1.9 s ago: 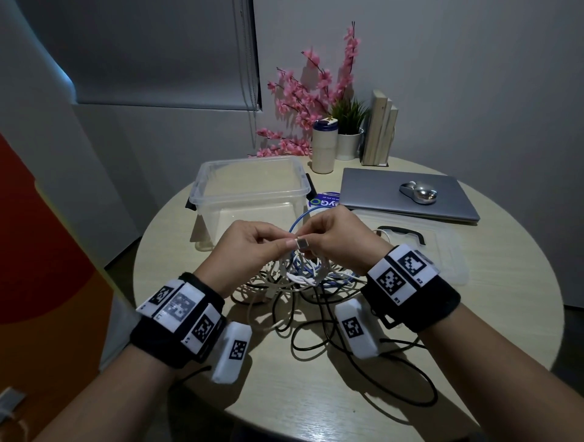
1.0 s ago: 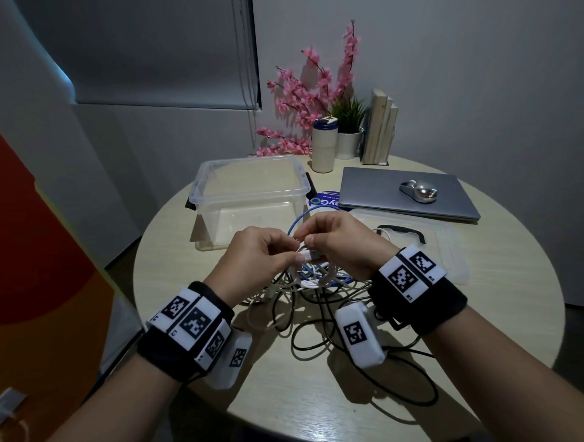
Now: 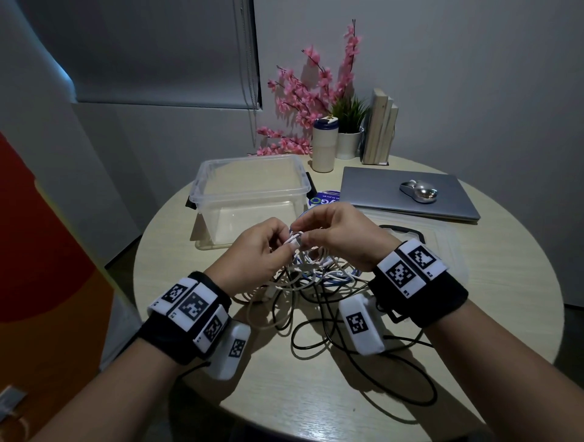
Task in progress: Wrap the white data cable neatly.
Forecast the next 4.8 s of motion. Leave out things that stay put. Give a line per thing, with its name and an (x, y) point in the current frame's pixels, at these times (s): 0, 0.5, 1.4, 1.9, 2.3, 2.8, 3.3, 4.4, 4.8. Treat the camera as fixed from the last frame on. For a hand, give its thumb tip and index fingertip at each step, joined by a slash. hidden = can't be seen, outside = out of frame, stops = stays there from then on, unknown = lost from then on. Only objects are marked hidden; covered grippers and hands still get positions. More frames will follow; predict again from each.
white data cable: (306, 252) (312, 254) (297, 259) (297, 255) (296, 258) (293, 255) (290, 256) (289, 253) (280, 245)
left hand: (297, 243)/(289, 247) (303, 248)/(297, 245) (290, 245)/(289, 244) (291, 240)/(288, 240) (297, 249)/(289, 242) (291, 245)/(287, 240) (288, 241)/(290, 237) (283, 232)/(284, 230) (281, 228)/(275, 222)
right hand: (301, 240)/(294, 232) (311, 237)/(304, 231) (302, 248)/(296, 245) (303, 245)/(297, 240) (302, 245)/(298, 241) (301, 243)/(293, 232) (298, 243)/(296, 228) (297, 237)/(292, 229) (288, 237)/(287, 231)

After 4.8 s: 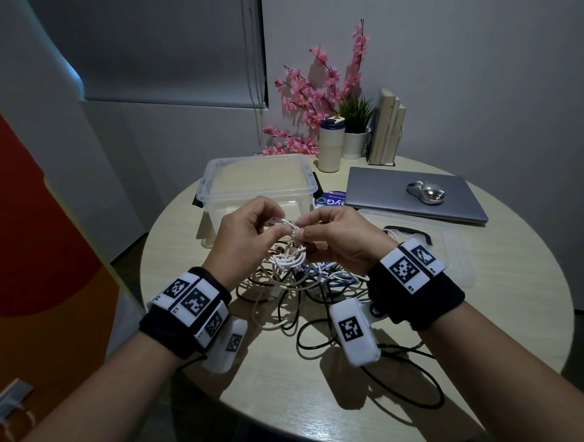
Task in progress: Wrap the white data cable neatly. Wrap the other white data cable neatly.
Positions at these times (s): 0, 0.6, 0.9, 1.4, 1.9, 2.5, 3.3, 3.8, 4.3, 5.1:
white data cable: (287, 245) (295, 246) (297, 244) (296, 242) (300, 251) (290, 256) (207, 292) (225, 289) hidden hidden
off-white data cable: (276, 299) (276, 299) (276, 299) (276, 299) (276, 299) (276, 299) (269, 279) (266, 273) (280, 219) (283, 220)
left hand: (289, 228)/(283, 222) (285, 228)/(284, 230) (287, 227)/(286, 230) (287, 227)/(292, 223) (292, 236)/(286, 239) (283, 239)/(287, 226) (192, 286)/(193, 278) (237, 249)/(235, 231) (241, 184)/(252, 192) (293, 176)/(307, 163)
right hand: (296, 237)/(294, 231) (303, 232)/(303, 231) (307, 234)/(301, 226) (304, 233)/(298, 230) (298, 238)/(295, 232) (294, 243)/(291, 237) (293, 270)/(291, 270) (290, 214)/(288, 223) (342, 203)/(329, 205) (278, 241)/(270, 224)

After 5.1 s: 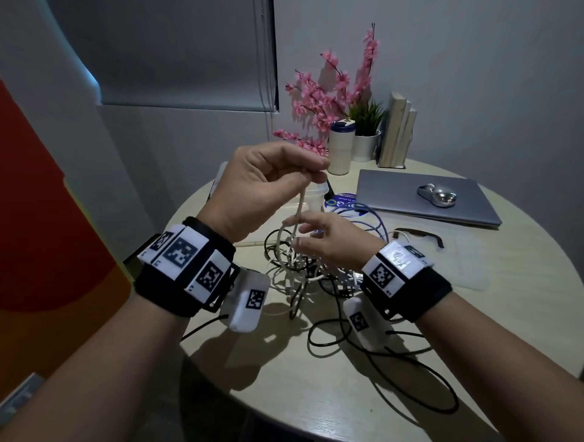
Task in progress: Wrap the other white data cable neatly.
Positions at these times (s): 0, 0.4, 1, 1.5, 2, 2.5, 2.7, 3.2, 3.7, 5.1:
off-white data cable: (298, 219) (301, 188) (321, 186) (301, 173) (278, 169) (304, 209) (317, 200) (327, 212) (294, 198) (334, 175)
left hand: (307, 176)/(322, 164) (274, 193)/(275, 154) (284, 207)/(283, 178) (268, 168)/(279, 171) (235, 154)/(242, 150) (301, 197)/(308, 198) (306, 208)/(309, 220) (297, 237)/(296, 243) (277, 175)/(271, 172) (282, 211)/(289, 219)
right hand: (291, 241)/(283, 224) (327, 194)/(317, 198) (353, 160)/(341, 160) (315, 221)/(327, 209) (306, 227)/(312, 254) (328, 191)/(322, 208) (346, 165)/(345, 185) (355, 172)/(342, 177) (318, 202)/(314, 229) (359, 162)/(361, 190)

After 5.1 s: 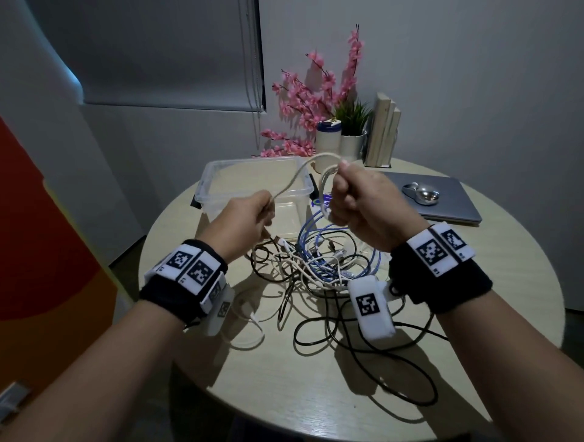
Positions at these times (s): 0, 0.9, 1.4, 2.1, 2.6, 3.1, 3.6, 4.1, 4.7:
off-white data cable: (315, 175) (308, 199) (341, 178) (315, 205) (324, 199) (321, 211) (316, 218) (308, 218) (306, 220)
left hand: (266, 211)/(273, 219) (287, 185)/(284, 190) (285, 236)/(300, 232) (305, 197)/(305, 186) (299, 216)/(306, 219) (290, 211)/(312, 175) (301, 192)/(310, 202) (315, 221)/(316, 222) (310, 219)/(302, 225)
right hand: (339, 161)/(341, 189) (315, 193)/(310, 220) (359, 149)/(347, 163) (302, 205)/(309, 222) (337, 167)/(349, 195) (332, 174)/(338, 205) (323, 174)/(327, 208) (314, 192)/(312, 219) (315, 215)/(316, 230)

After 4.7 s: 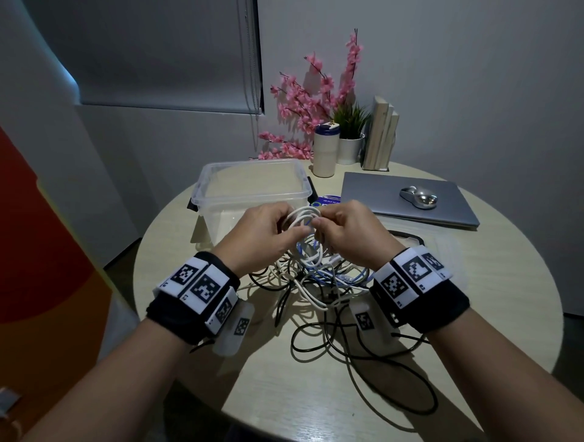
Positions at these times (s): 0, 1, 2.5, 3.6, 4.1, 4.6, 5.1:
off-white data cable: (304, 224) (305, 233) (315, 218) (315, 228) (318, 225) (309, 220) (307, 217)
left hand: (308, 222)/(300, 229) (277, 205)/(279, 208) (311, 232)/(294, 238) (301, 219)/(297, 228) (300, 251)/(293, 253) (272, 200)/(269, 206) (291, 206)/(303, 207)
right hand: (313, 218)/(314, 234) (311, 222)/(305, 230) (322, 202)/(317, 206) (320, 199)/(318, 214) (327, 193)/(321, 209) (319, 209)/(305, 210) (317, 201)/(303, 200)

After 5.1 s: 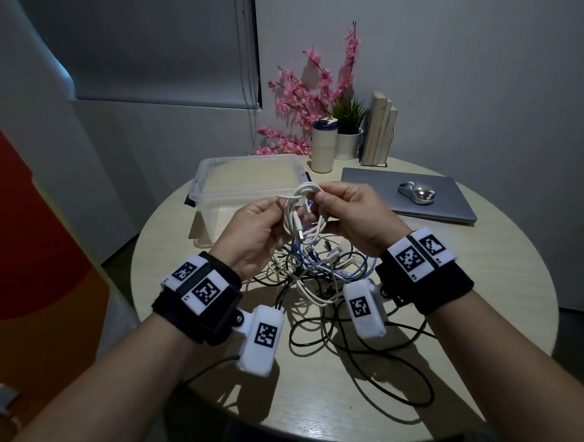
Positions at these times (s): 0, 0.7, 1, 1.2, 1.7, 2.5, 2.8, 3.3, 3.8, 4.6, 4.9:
off-white data cable: (305, 211) (311, 212) (310, 218) (309, 221) (297, 224) (297, 221) (307, 223) (311, 204) (305, 212) (300, 213) (299, 213)
left hand: (289, 200)/(302, 202) (313, 236)/(309, 229) (310, 244)/(311, 247) (306, 256)/(305, 248) (274, 237)/(277, 238) (287, 240)/(283, 240) (276, 222)/(272, 223) (295, 231)/(303, 209) (299, 224)/(297, 214) (294, 232)/(290, 213) (290, 231)/(293, 212)
right hand: (316, 196)/(301, 195) (317, 190)/(306, 188) (317, 192)/(306, 190) (316, 195)/(305, 194) (311, 207)/(300, 204) (306, 207)/(297, 207) (316, 204)/(303, 206) (322, 186)/(309, 184) (312, 201)/(311, 191) (293, 238)/(298, 235) (292, 235)/(293, 234)

